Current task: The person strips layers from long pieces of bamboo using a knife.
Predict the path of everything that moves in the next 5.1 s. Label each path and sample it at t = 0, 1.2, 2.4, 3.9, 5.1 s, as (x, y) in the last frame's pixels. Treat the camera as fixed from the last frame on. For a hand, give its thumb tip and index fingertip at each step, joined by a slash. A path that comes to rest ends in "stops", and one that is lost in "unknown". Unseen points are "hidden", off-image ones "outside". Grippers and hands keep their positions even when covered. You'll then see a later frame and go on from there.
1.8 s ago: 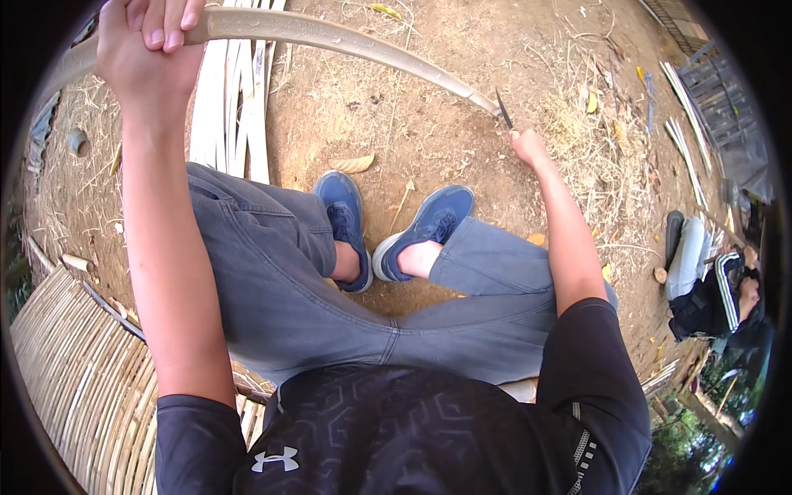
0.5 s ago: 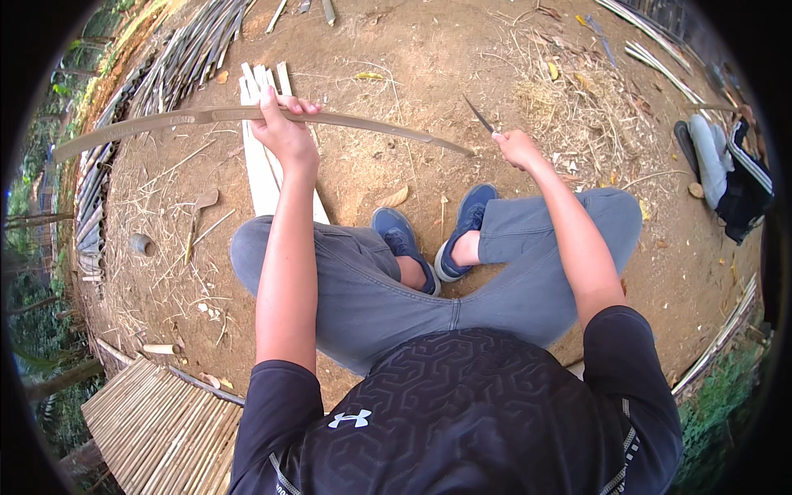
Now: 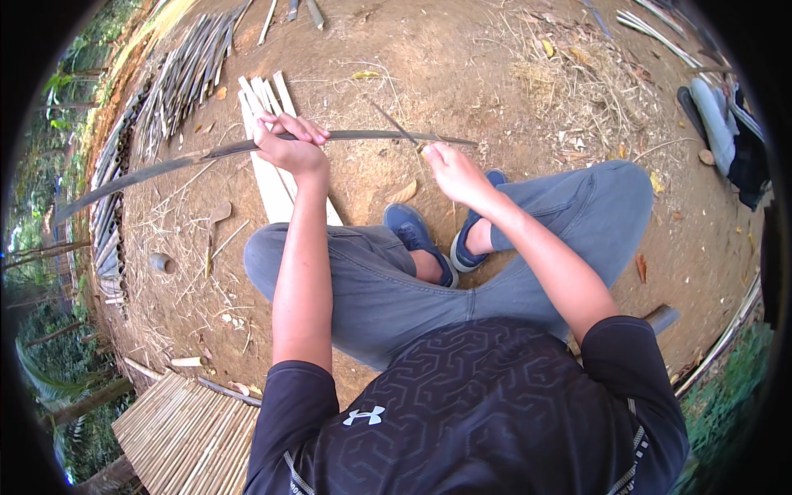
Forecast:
long bamboo strip: (334, 134) (331, 124) (270, 123) (259, 135) (314, 135)
yellow-handled knife: (410, 137) (459, 146) (431, 148) (390, 141) (420, 145)
left hand: (255, 121)/(274, 117) (265, 108)/(283, 109) (297, 92)/(306, 114) (279, 102)/(293, 126) (267, 111)/(275, 132)
right hand: (427, 149)/(433, 160) (461, 159)/(464, 171) (438, 158)/(445, 168) (408, 160)/(412, 159) (421, 159)/(425, 160)

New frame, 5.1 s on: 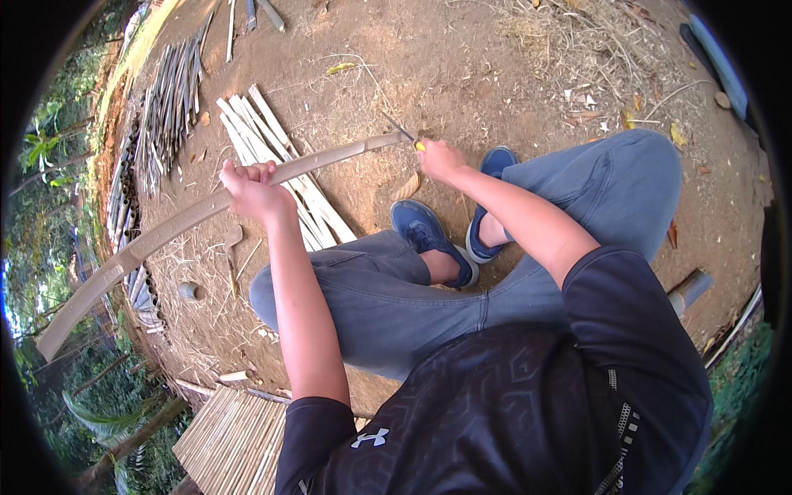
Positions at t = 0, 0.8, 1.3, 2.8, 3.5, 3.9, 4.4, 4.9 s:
yellow-handled knife: (410, 136) (407, 138) (412, 136) (382, 147) (365, 152) (363, 153) (359, 152) (355, 154)
left hand: (226, 164)/(241, 184) (225, 162)/(239, 184) (227, 159)/(243, 183) (212, 167)/(237, 178) (210, 174)/(233, 182) stops
right hand: (414, 152)/(420, 150) (419, 155)/(422, 150) (425, 153)/(430, 151) (390, 163)/(394, 154) (383, 171)/(385, 159) (393, 172)/(388, 159) (381, 169)/(382, 157) (381, 169)/(381, 156)

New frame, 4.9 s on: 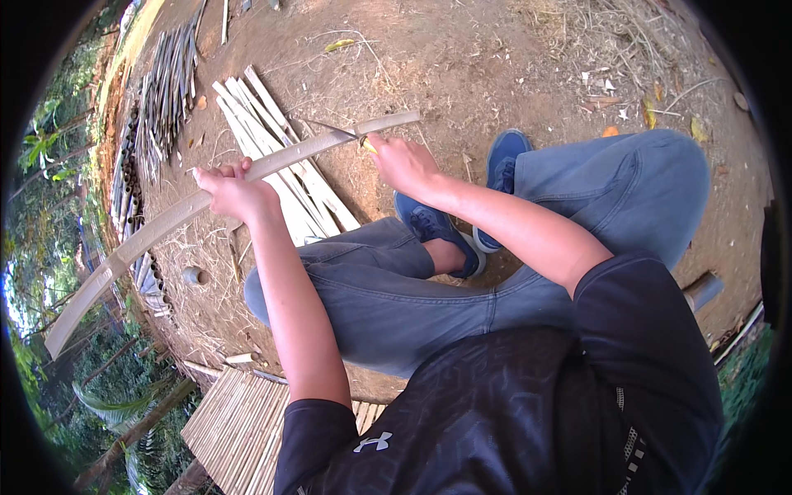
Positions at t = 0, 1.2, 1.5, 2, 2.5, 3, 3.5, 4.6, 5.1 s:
long bamboo strip: (260, 168) (241, 183) (170, 216) (168, 209) (167, 207) (172, 204) (170, 202) (158, 236) (230, 205)
yellow-handled knife: (354, 136) (389, 139) (357, 135) (360, 131) (361, 133) (382, 131) (384, 128) (394, 130) (397, 135)
left hand: (196, 173)/(219, 177) (165, 235)/(194, 187) (174, 232)/(205, 182) (172, 229)/(206, 182) (172, 228)/(205, 179) (171, 227)/(205, 181) (169, 225)/(203, 178) (157, 270)/(189, 209) (153, 263)/(177, 213)
right hand: (383, 153)/(382, 138) (403, 142)/(416, 148) (382, 147)/(395, 148) (384, 147)/(398, 141) (388, 149)/(401, 142) (392, 147)/(402, 137) (394, 146)/(406, 136) (405, 154)/(413, 144) (407, 156)/(411, 140)

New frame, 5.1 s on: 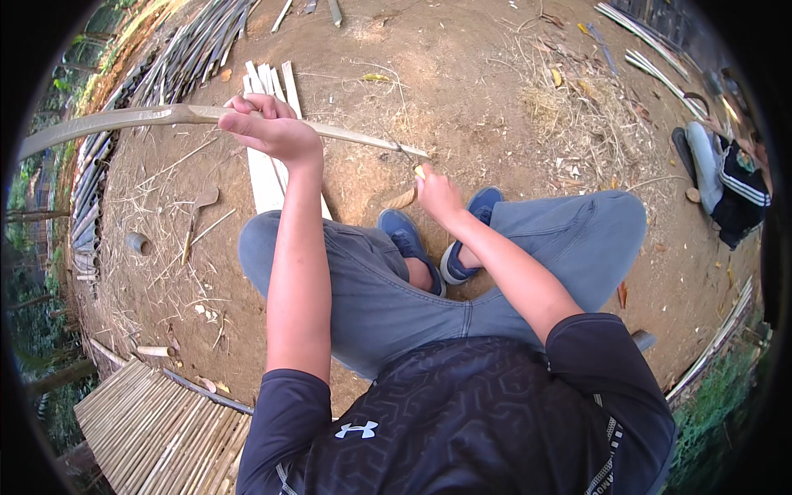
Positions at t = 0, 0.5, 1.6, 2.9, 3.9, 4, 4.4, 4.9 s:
yellow-handled knife: (410, 160) (406, 160) (389, 156) (412, 158) (389, 153) (402, 155) (398, 154) (409, 159)
left hand: (208, 129)/(246, 111) (205, 125)/(243, 108) (204, 131)/(246, 104) (205, 106)/(234, 101) (190, 137)/(244, 117) stops

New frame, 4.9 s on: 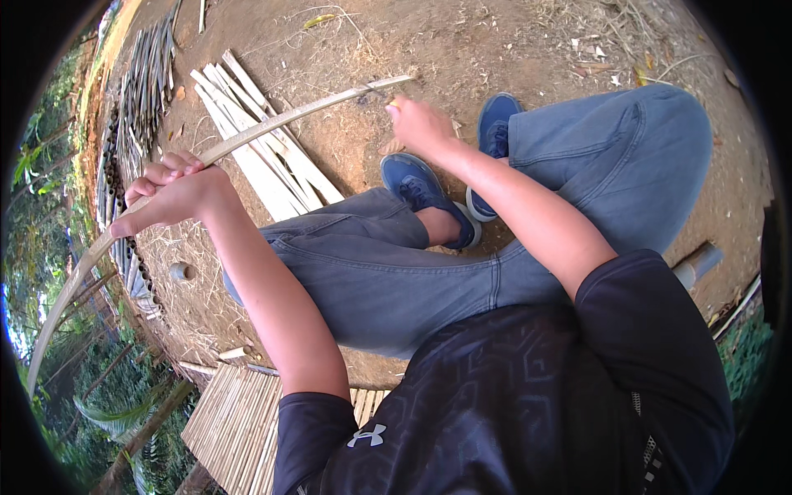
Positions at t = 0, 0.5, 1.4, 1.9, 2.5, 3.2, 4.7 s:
yellow-handled knife: (384, 97) (384, 95) (366, 97) (363, 97) (379, 92) (388, 93) (369, 96)

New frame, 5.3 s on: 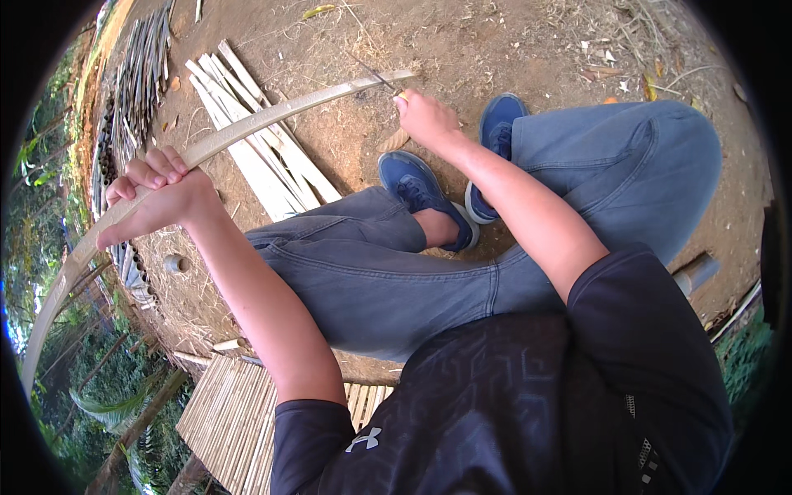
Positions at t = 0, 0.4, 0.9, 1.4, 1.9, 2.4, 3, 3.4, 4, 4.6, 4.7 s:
yellow-handled knife: (390, 85) (356, 95) (370, 89) (399, 85) (404, 87) (398, 84) (394, 87) (411, 76) (390, 68) (414, 75) (404, 70)
left hand: (104, 265)/(134, 190) (104, 264)/(135, 193) (103, 263)/(133, 192) (104, 260)/(134, 188) (103, 265)/(132, 190) (104, 264)/(132, 190) (106, 261)/(133, 189) (100, 238)/(138, 174) (84, 189)/(138, 151) (86, 171)/(132, 135) (84, 173)/(130, 136)
right hand: (391, 100)/(401, 105) (376, 102)/(388, 105) (385, 101)/(395, 106) (392, 101)/(404, 101) (401, 99)/(412, 102) (395, 102)/(406, 114) (409, 100)/(419, 106) (420, 87)/(434, 92) (420, 86)/(430, 81) (425, 87)/(431, 77) (418, 85)/(420, 71)

